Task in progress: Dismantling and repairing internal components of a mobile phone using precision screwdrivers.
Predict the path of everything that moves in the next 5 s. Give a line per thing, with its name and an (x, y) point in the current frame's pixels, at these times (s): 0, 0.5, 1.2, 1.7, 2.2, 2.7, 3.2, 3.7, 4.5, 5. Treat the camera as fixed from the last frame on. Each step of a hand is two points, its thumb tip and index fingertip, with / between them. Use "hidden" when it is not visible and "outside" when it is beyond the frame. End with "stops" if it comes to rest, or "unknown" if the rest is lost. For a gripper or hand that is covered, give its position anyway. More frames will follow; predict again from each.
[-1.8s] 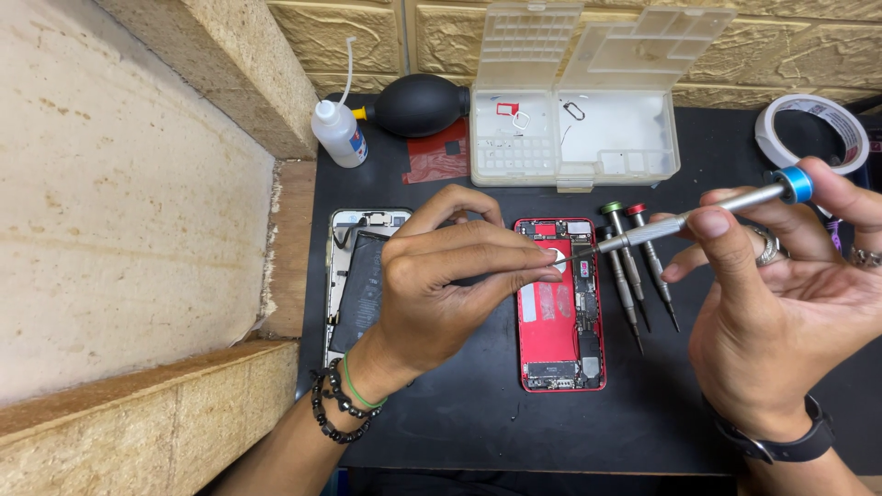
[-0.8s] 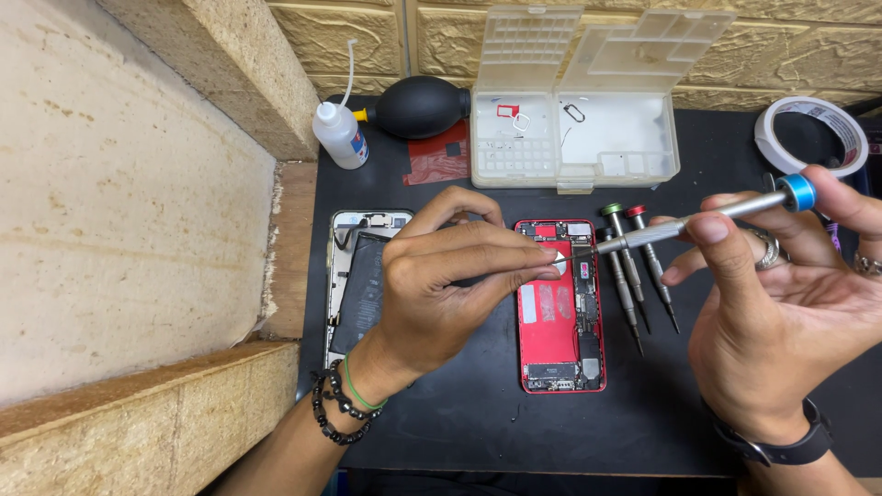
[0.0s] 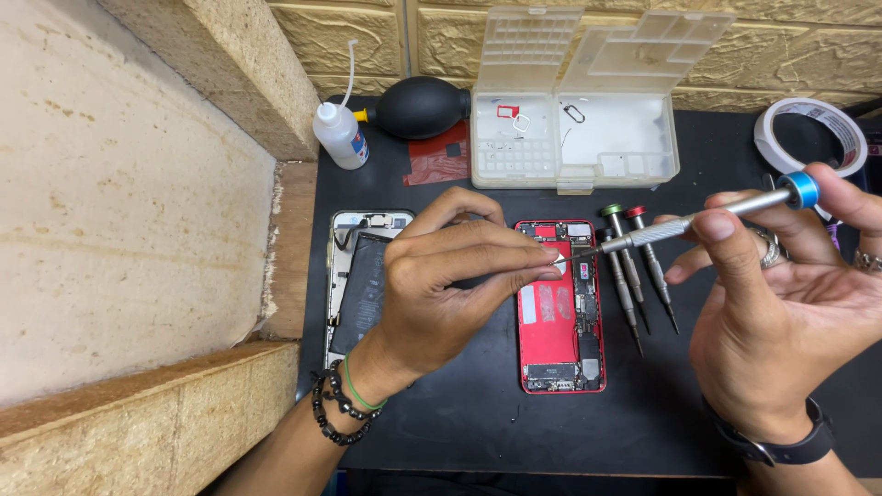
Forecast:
blue-capped precision screwdriver: (692, 222) (718, 196) (673, 235) stops
left hand: (556, 261)/(552, 260) (480, 222)/(499, 194) (263, 230)/(239, 193) (377, 168)/(365, 142) (453, 175)/(484, 144) (467, 147)/(493, 141) (467, 144)/(487, 141) (488, 134)/(500, 134) (484, 121)/(494, 111) (489, 117)/(513, 112)
right hand: (717, 208)/(820, 183) (753, 176)/(849, 151) (699, 220)/(756, 203) (692, 222)/(743, 202) stops

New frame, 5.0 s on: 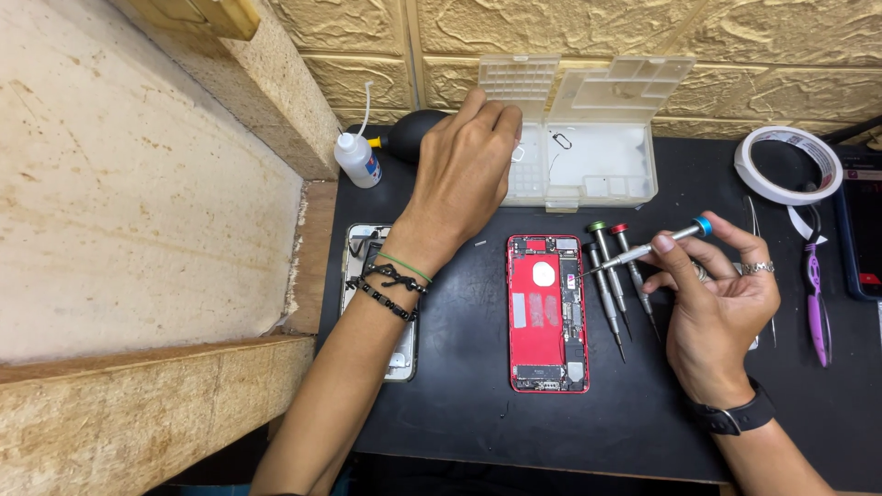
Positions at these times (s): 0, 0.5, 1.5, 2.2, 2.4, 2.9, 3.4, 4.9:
left hand: (484, 147)/(503, 143) (508, 154)/(507, 156) (512, 193)/(523, 201) (507, 244)/(518, 252) (507, 249)/(522, 254) (490, 262)/(512, 263) (499, 236)/(510, 244) (491, 249)/(509, 273)
right hand: (662, 239)/(708, 221) (663, 239)/(710, 220) (665, 238)/(712, 222) (670, 244)/(716, 229) (669, 244)/(716, 229) (665, 244)/(718, 231) stops

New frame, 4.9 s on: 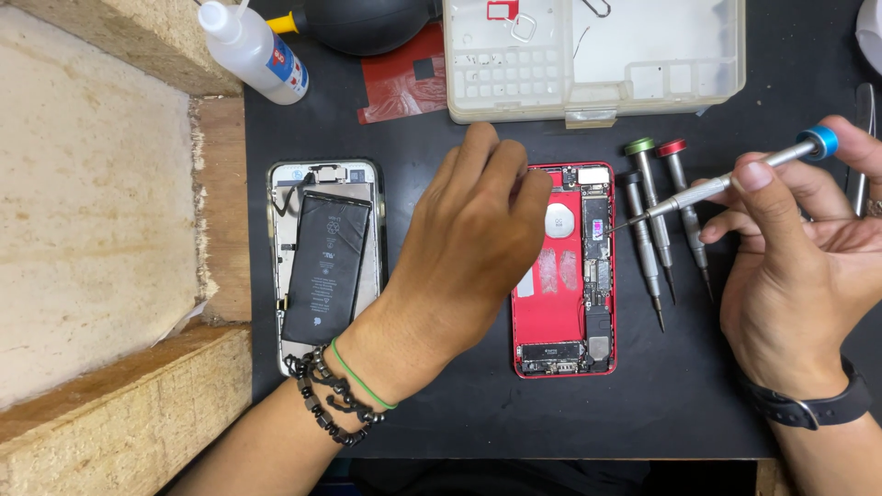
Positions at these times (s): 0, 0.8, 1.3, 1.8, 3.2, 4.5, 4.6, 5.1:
left hand: (486, 177)/(513, 214) (494, 185)/(516, 233) (535, 176)/(528, 210) (512, 174)/(524, 225) (488, 186)/(501, 255) (471, 198)/(509, 237) (466, 216)/(515, 232) (509, 182)/(528, 230)

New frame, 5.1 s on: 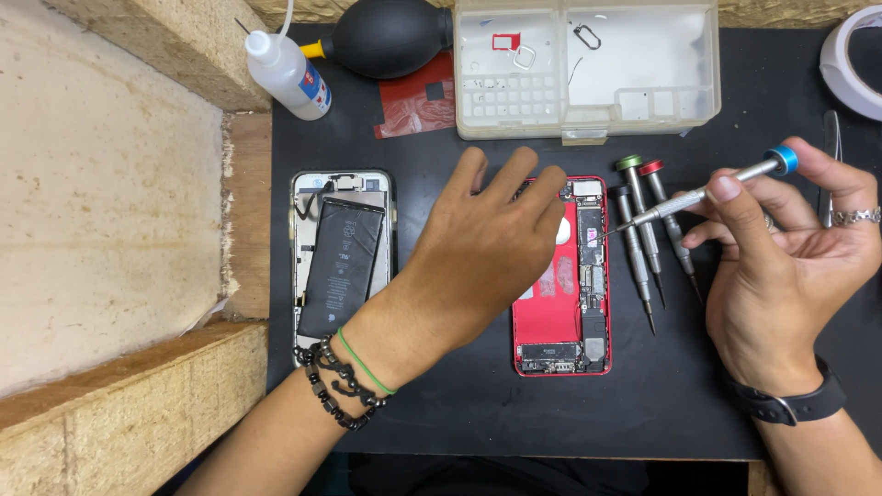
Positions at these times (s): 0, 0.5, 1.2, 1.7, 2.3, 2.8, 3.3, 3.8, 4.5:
left hand: (510, 196)/(527, 239) (535, 197)/(531, 234) (505, 211)/(507, 266) (522, 217)/(521, 265) (547, 213)/(530, 236) (490, 215)/(504, 241) (529, 193)/(525, 244) (502, 252)/(498, 252) (482, 207)/(513, 234)

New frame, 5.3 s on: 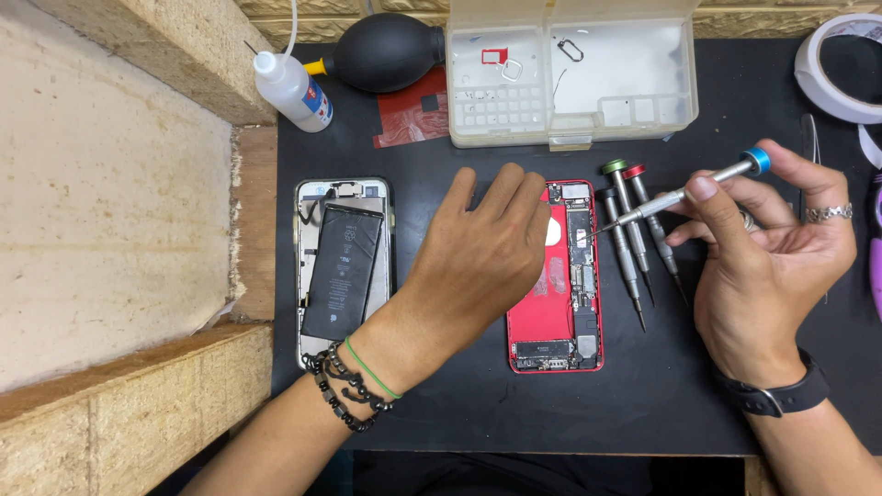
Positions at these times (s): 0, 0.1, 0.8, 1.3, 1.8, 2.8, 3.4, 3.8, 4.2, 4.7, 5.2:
blue-capped precision screwdriver: (682, 194) (681, 195) (714, 193) (717, 212) (733, 219) (684, 215) stops
left hand: (513, 201)/(518, 244) (506, 199)/(516, 244) (510, 216)/(519, 261) (506, 228)/(523, 263) (516, 230)/(523, 260) (488, 180)/(507, 201) (477, 225)/(481, 238) (491, 252)/(482, 274) (490, 262)/(483, 269) stops
right hand: (700, 177)/(770, 154) (701, 179)/(770, 156) (719, 170)/(777, 133) (712, 189)/(726, 134) (715, 197)/(726, 147) (565, 252)/(566, 230) (558, 245)/(557, 224) (558, 237)/(569, 242) (554, 240)/(567, 235) (548, 231)/(567, 229) (571, 234)/(569, 225)

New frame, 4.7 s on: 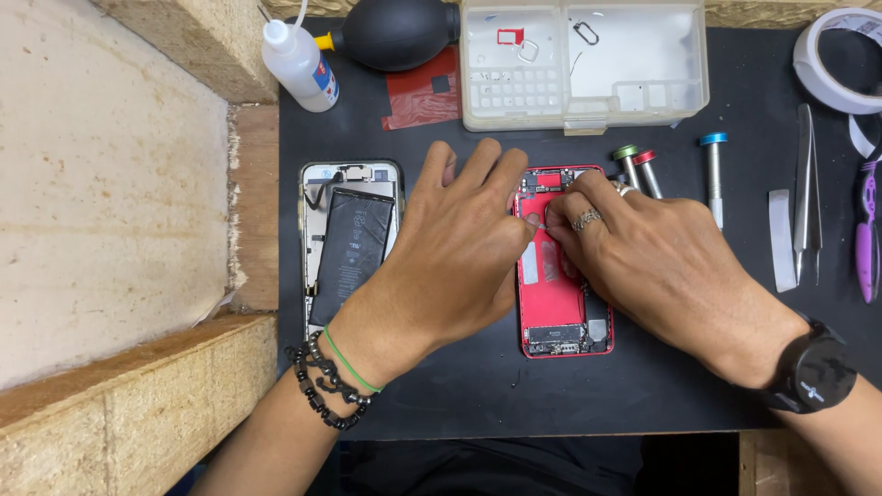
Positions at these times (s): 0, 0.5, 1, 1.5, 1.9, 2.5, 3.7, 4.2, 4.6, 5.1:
small metal bracket: (542, 229) (539, 227) (545, 215) (552, 200) (559, 187) (559, 171) (537, 191) (531, 197) stops
left hand: (498, 245)/(492, 260) (499, 248)/(494, 259) (516, 237)/(497, 248) (504, 203)/(520, 218) (534, 157)/(536, 191) (517, 163)/(544, 161) (519, 172)/(521, 187) (469, 197)/(483, 220) (483, 188)/(489, 227) (501, 180)/(496, 232)
right hand: (557, 217)/(576, 214) (579, 220)/(577, 211) (592, 211)/(569, 206) (558, 214)/(572, 198) (566, 189)/(571, 181) (582, 170)/(579, 164) (545, 173)/(564, 176) (555, 185)/(585, 219) (557, 192)/(558, 201) (549, 190)/(566, 204)

